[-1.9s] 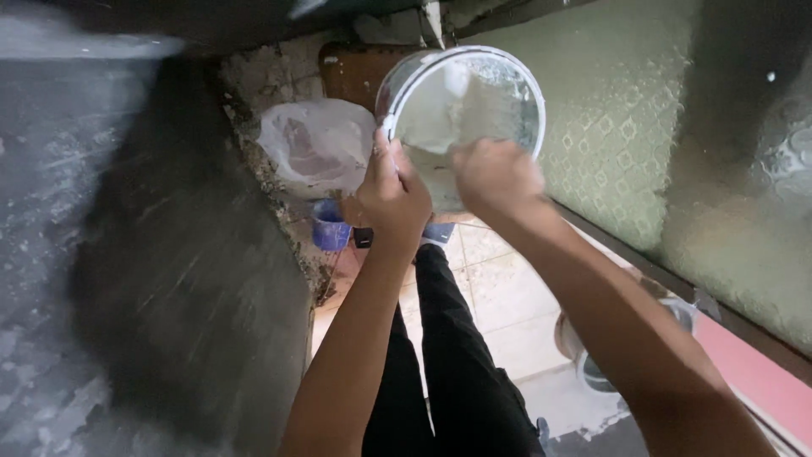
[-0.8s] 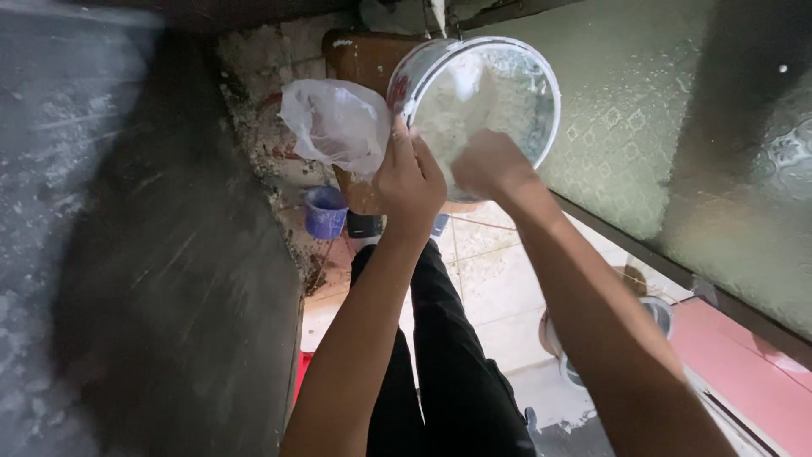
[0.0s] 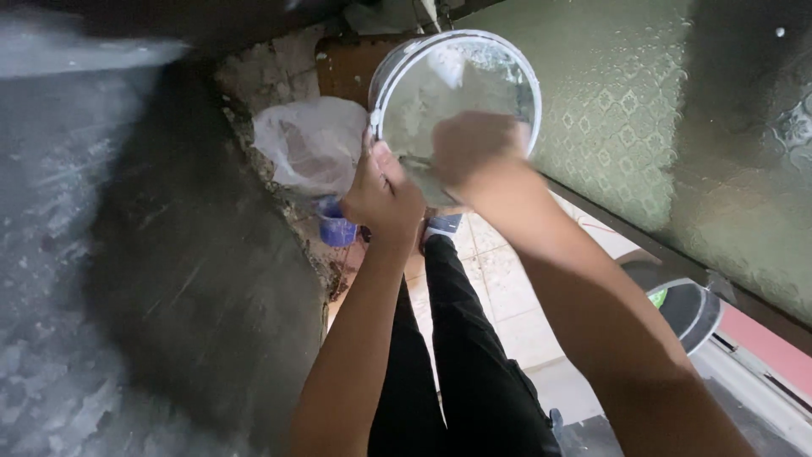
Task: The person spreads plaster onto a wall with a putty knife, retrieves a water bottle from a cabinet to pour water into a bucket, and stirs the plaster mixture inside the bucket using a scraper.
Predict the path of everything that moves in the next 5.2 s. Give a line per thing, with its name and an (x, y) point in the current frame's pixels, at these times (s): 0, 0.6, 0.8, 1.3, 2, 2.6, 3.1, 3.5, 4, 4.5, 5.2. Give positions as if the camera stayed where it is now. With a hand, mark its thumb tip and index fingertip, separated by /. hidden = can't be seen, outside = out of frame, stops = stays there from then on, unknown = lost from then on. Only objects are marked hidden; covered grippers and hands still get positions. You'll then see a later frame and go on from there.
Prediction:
white plaster bucket: (455, 112) (461, 115) (461, 112) (459, 120) (464, 117) (462, 116) (447, 127) (471, 116) (458, 123) (459, 127) (451, 124)
metal putty knife scraper: (426, 165) (411, 142) (416, 157) (413, 147) (419, 155) (409, 135) (403, 135) (434, 118) (462, 104) (465, 106) (452, 98)
left hand: (379, 147)/(369, 125) (383, 146)/(379, 120) (380, 146)/(376, 123) (382, 150)/(372, 128) (386, 146)/(377, 122) (385, 144)/(380, 120) (373, 157)/(374, 133) (393, 147)/(389, 130) (381, 155)/(375, 132) (382, 157)/(371, 135) (380, 162)/(365, 135)
right hand: (434, 167)/(459, 163) (435, 149)/(441, 133) (434, 160)/(438, 137) (445, 154)/(446, 150) (442, 147)/(438, 131) (430, 141)/(437, 126) (413, 143)/(418, 124) (431, 130)/(437, 120) (478, 141)/(481, 145) (485, 150)/(487, 147) (458, 113)/(466, 130)

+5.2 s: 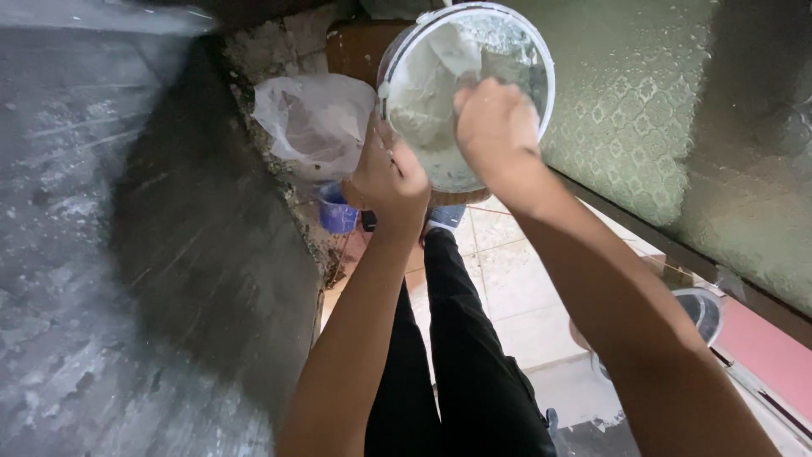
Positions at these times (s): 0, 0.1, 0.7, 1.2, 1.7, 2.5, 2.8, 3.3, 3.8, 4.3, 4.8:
metal putty knife scraper: (467, 76) (455, 105) (467, 105) (464, 116) (483, 106) (471, 88) (453, 118) (477, 80) (473, 116) (487, 100) (472, 108)
left hand: (390, 131)/(376, 102) (390, 132)/(379, 107) (386, 136)/(385, 125) (385, 133)/(377, 116) (384, 133)/(374, 111) (386, 132)/(386, 123) (386, 134)/(385, 121) (390, 134)/(380, 103) (385, 136)/(373, 108) stops
right hand: (472, 92)/(479, 112) (470, 135)/(474, 133) (477, 140)/(482, 140) (487, 131)/(489, 133) (500, 135)/(507, 138) (499, 142)/(512, 126) (449, 136)/(467, 126) (478, 116)/(506, 117) (478, 135)/(492, 123) (491, 128)/(510, 124) (489, 133)/(497, 132)

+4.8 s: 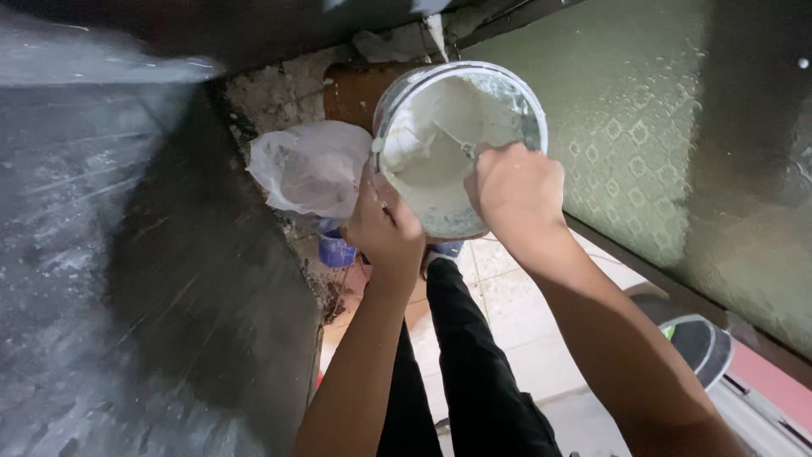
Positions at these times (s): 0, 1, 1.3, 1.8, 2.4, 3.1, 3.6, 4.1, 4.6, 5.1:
metal putty knife scraper: (467, 149) (464, 139) (446, 160) (439, 181) (427, 150) (443, 139) (432, 135) (484, 123) (458, 130) (441, 171)
left hand: (381, 179)/(368, 155) (377, 152)/(374, 124) (368, 116)/(382, 149) (360, 121)/(380, 154) (356, 125)/(389, 97) (367, 129)/(397, 102) (371, 123)/(400, 95) (367, 129)/(394, 122) (363, 131)/(385, 100) (367, 141)/(390, 112)
right hand: (485, 173)/(493, 171) (472, 164)/(495, 167) (462, 196)/(491, 169) (454, 194)/(467, 197) (439, 155)/(454, 155) (454, 143)/(461, 153) (431, 145)/(443, 150) (478, 169)/(484, 173) (445, 149)/(461, 153) (443, 179)/(454, 169)

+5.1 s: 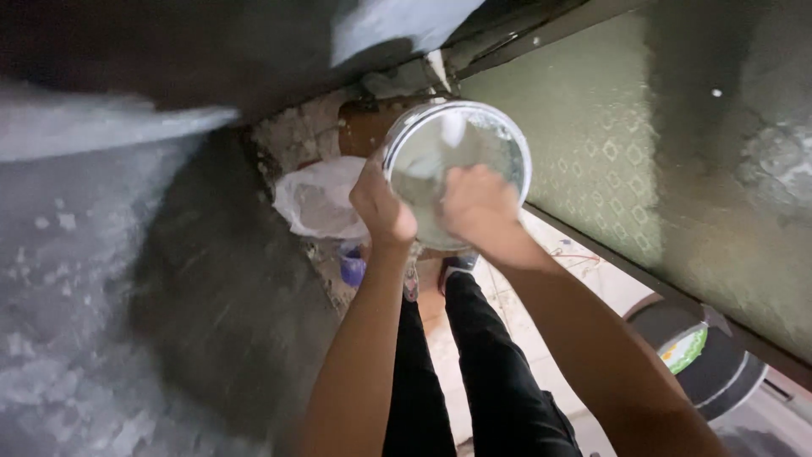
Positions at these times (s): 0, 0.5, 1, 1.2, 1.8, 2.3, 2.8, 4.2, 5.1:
metal putty knife scraper: (441, 185) (438, 189) (469, 154) (470, 151) (463, 143) (447, 171) (437, 185) (458, 162) (453, 177)
right hand: (443, 192)/(453, 183) (445, 186)/(463, 188) (482, 172)/(502, 170) (475, 177)/(510, 163) (473, 156)/(486, 161) (465, 179)/(480, 168) (445, 194)/(464, 180) (464, 187)/(481, 183) (478, 184)/(485, 191)

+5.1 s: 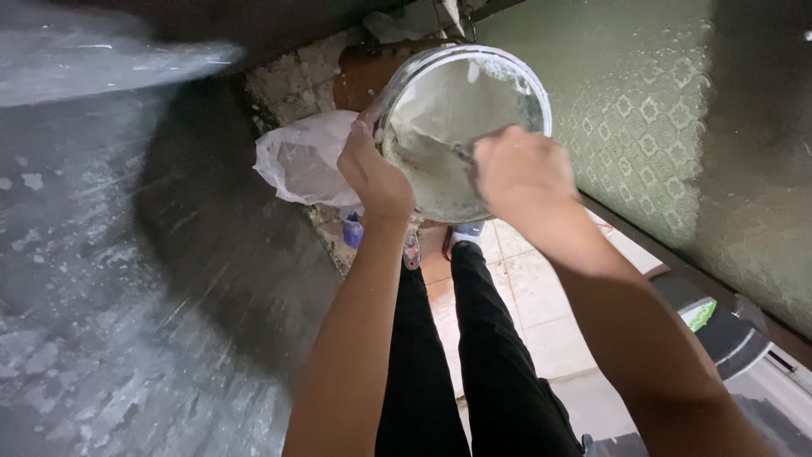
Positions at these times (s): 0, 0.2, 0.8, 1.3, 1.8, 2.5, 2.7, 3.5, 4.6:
white plaster bucket: (463, 132) (463, 130) (458, 128) (461, 133) (459, 133) (458, 130) (463, 131) (475, 159) (475, 159)
metal putty knife scraper: (458, 150) (438, 152) (452, 140) (448, 153) (439, 150) (478, 158) (496, 163) (515, 233) (522, 231)
left hand: (355, 125)/(390, 108) (361, 124)/(394, 122) (353, 125)/(390, 107) (354, 128)/(391, 103) (351, 126)/(385, 105) (334, 137)/(370, 96) (332, 144)/(368, 102) (365, 322)/(360, 244) (371, 313)/(371, 253)
right hand: (486, 159)/(493, 167) (465, 167)/(465, 171) (469, 166)/(479, 163) (446, 168)/(468, 154) (452, 172)/(473, 148) (500, 178)/(498, 186) (517, 181)/(507, 191) (540, 248)/(521, 271) (545, 245)/(521, 265)

